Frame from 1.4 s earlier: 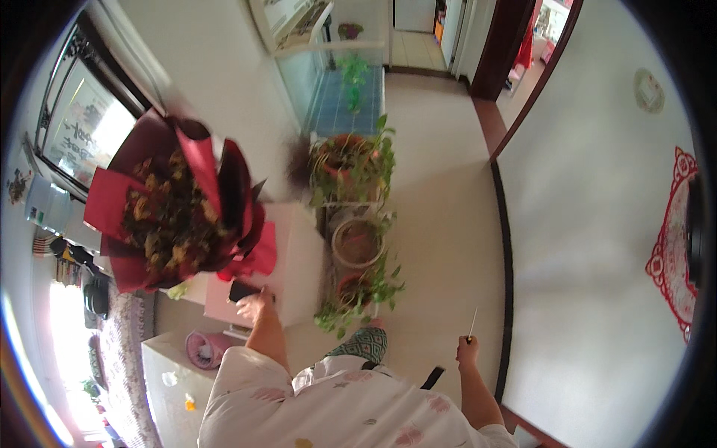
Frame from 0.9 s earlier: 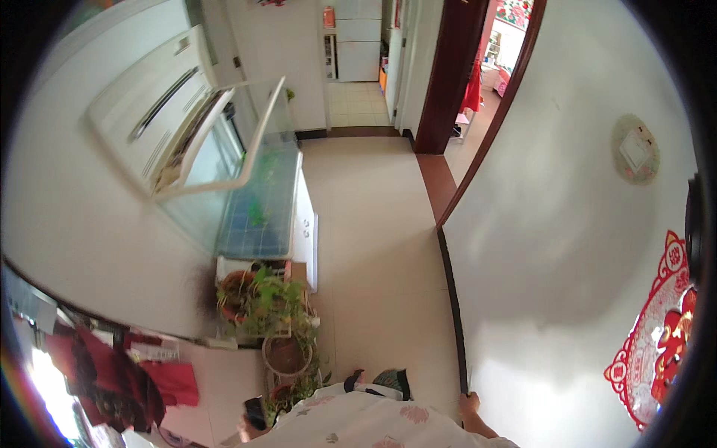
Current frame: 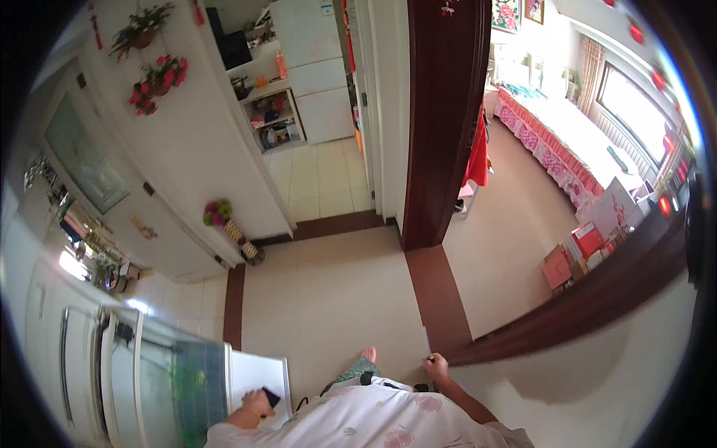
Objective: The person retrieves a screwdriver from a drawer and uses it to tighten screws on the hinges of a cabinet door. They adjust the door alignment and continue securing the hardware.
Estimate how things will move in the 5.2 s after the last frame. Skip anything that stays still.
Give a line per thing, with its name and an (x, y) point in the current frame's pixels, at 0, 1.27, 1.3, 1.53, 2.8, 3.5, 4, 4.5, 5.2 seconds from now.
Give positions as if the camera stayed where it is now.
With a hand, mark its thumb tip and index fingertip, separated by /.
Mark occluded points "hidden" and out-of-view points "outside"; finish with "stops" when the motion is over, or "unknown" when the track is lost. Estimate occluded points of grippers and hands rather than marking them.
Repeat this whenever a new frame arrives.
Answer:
black smartphone: (269, 399) (537, 183) (540, 184) (554, 185) (642, 215) stops
yellow-handled screwdriver: (430, 354) (554, 196) (554, 196) (560, 184) (614, 183) (610, 182) (603, 175) (612, 184) (625, 204)
left hand: (274, 417)/(260, 399) (532, 171)/(532, 176) (536, 171)/(535, 177) (552, 169)/(553, 174) (590, 169)/(590, 172) (614, 185)/(613, 186) (605, 177)/(604, 176) (614, 188)/(613, 188) (625, 203)/(628, 206)
right hand: (423, 361)/(428, 362) (552, 190)/(550, 193) (553, 190)/(551, 193) (560, 181)/(559, 183) (616, 184)/(617, 186) (612, 186)/(612, 189) (630, 219)/(631, 221) (630, 214)/(630, 215) (630, 213)/(632, 215)

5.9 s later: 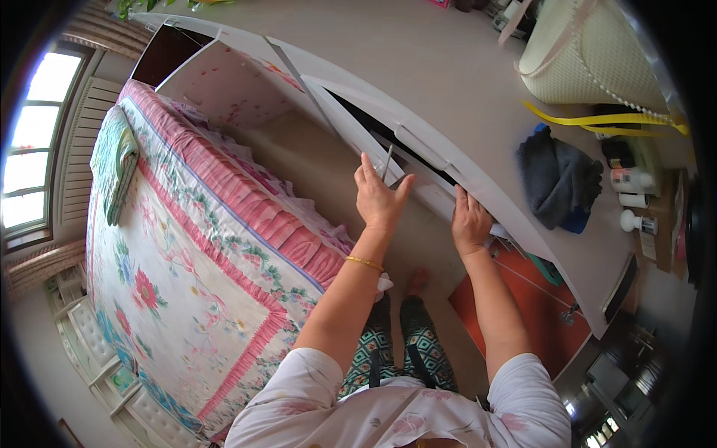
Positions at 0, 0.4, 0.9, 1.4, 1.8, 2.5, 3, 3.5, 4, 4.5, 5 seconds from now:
yellow-handled screwdriver: (382, 181) (346, 193) (229, 171) (357, 187) (383, 180) (389, 257) (395, 255) (395, 247) (392, 272) (410, 259) (476, 245)
loose white and red-brown cabinet door: (426, 188) (418, 185) (421, 185) (421, 196) (445, 207) (447, 245) (454, 250) (456, 249) (445, 252) (454, 273) (450, 282)
white and dark brown cabinet door with handle: (350, 132) (334, 138) (292, 143) (281, 173) stops
left hand: (408, 178)/(361, 155) (356, 204)/(332, 170) (229, 178)/(229, 156) (362, 158)/(368, 164) (393, 162)/(396, 167) (404, 263)/(399, 245) (407, 259)/(399, 241) (411, 249)/(406, 238) (408, 272)/(406, 262) (421, 264)/(418, 266) (496, 237)/(497, 244)
right hand: (462, 200)/(462, 184) (463, 199)/(461, 187) (462, 202)/(460, 192) (466, 213)/(463, 199) (444, 306)/(443, 292) (521, 263)/(510, 265) (520, 251)/(513, 249) (515, 255)/(505, 257) (509, 254)/(500, 255) (491, 277)/(488, 270) (492, 286)/(490, 280)

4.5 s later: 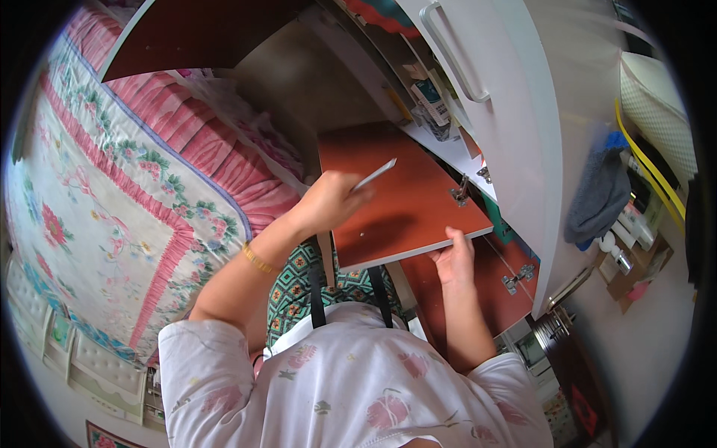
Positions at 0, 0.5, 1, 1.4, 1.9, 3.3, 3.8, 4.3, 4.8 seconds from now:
yellow-handled screwdriver: (358, 186) (436, 178) (434, 181) (437, 186) (453, 169) (336, 223) (340, 217) (343, 223) (354, 156)
left hand: (373, 197)/(368, 197) (464, 178)/(461, 184) (468, 178)/(454, 188) (471, 175)/(458, 189) (475, 173)/(458, 183) (351, 206)/(353, 202) (355, 204)/(355, 199) (357, 211)/(356, 207) (349, 174)/(351, 165)
right hand: (452, 227)/(448, 216) (450, 237)/(447, 227) (450, 239)/(447, 228) (449, 238)/(447, 230) (449, 237)/(448, 228) (469, 210)/(458, 202) (475, 208)/(465, 200) (465, 211)/(455, 204) (450, 224)/(452, 209)

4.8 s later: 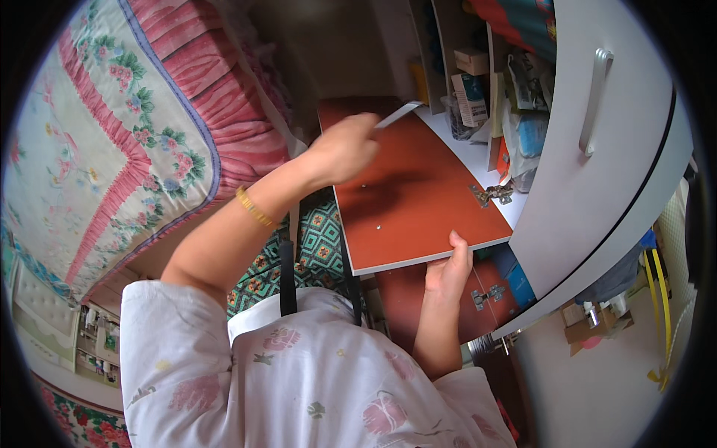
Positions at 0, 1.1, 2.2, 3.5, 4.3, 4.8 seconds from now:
yellow-handled screwdriver: (379, 125) (481, 149) (493, 145) (519, 149) (510, 147) (508, 146)
left hand: (368, 143)/(370, 134) (482, 157)/(480, 154) (484, 140)/(485, 139) (509, 148)/(515, 137) (518, 127)/(514, 127) (514, 126)/(508, 125)

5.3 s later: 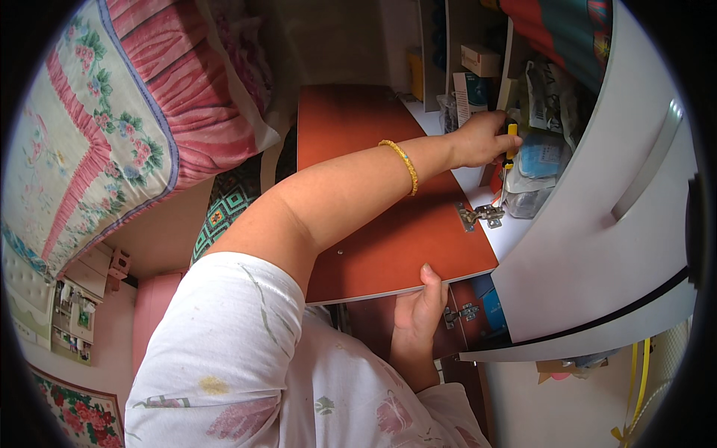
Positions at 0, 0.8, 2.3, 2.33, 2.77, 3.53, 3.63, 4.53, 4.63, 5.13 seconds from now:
left hand: (520, 142)/(513, 138) (521, 142)/(513, 137) (527, 142)/(520, 138) (527, 143)/(520, 139) (528, 143)/(520, 138) (527, 142)/(518, 133) (528, 141)/(515, 128) (523, 141)/(513, 123) (524, 142)/(516, 124) (521, 141)/(501, 132)

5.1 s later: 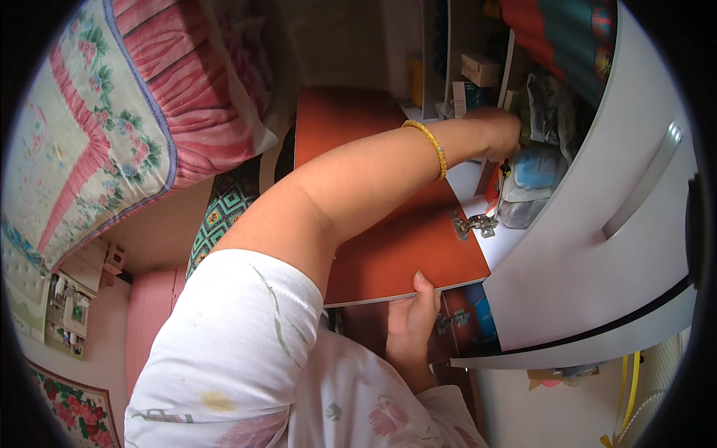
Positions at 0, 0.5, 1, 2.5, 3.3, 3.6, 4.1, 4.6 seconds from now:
loose white and red-brown cabinet door: (392, 224) (390, 225) (390, 229) (367, 181) (367, 184) (369, 180) stops
left hand: (518, 152)/(499, 142) (517, 150)/(505, 140) (517, 150)/(506, 139) (535, 133)/(533, 136) (542, 142)/(530, 127) (541, 144)/(537, 136) (531, 131)/(518, 130) (514, 124)/(520, 133)
right hand: (418, 276)/(431, 249) (418, 277)/(430, 250) (417, 278)/(429, 250) (416, 280)/(423, 254) (409, 283)/(414, 263) (411, 282)/(421, 257) stops

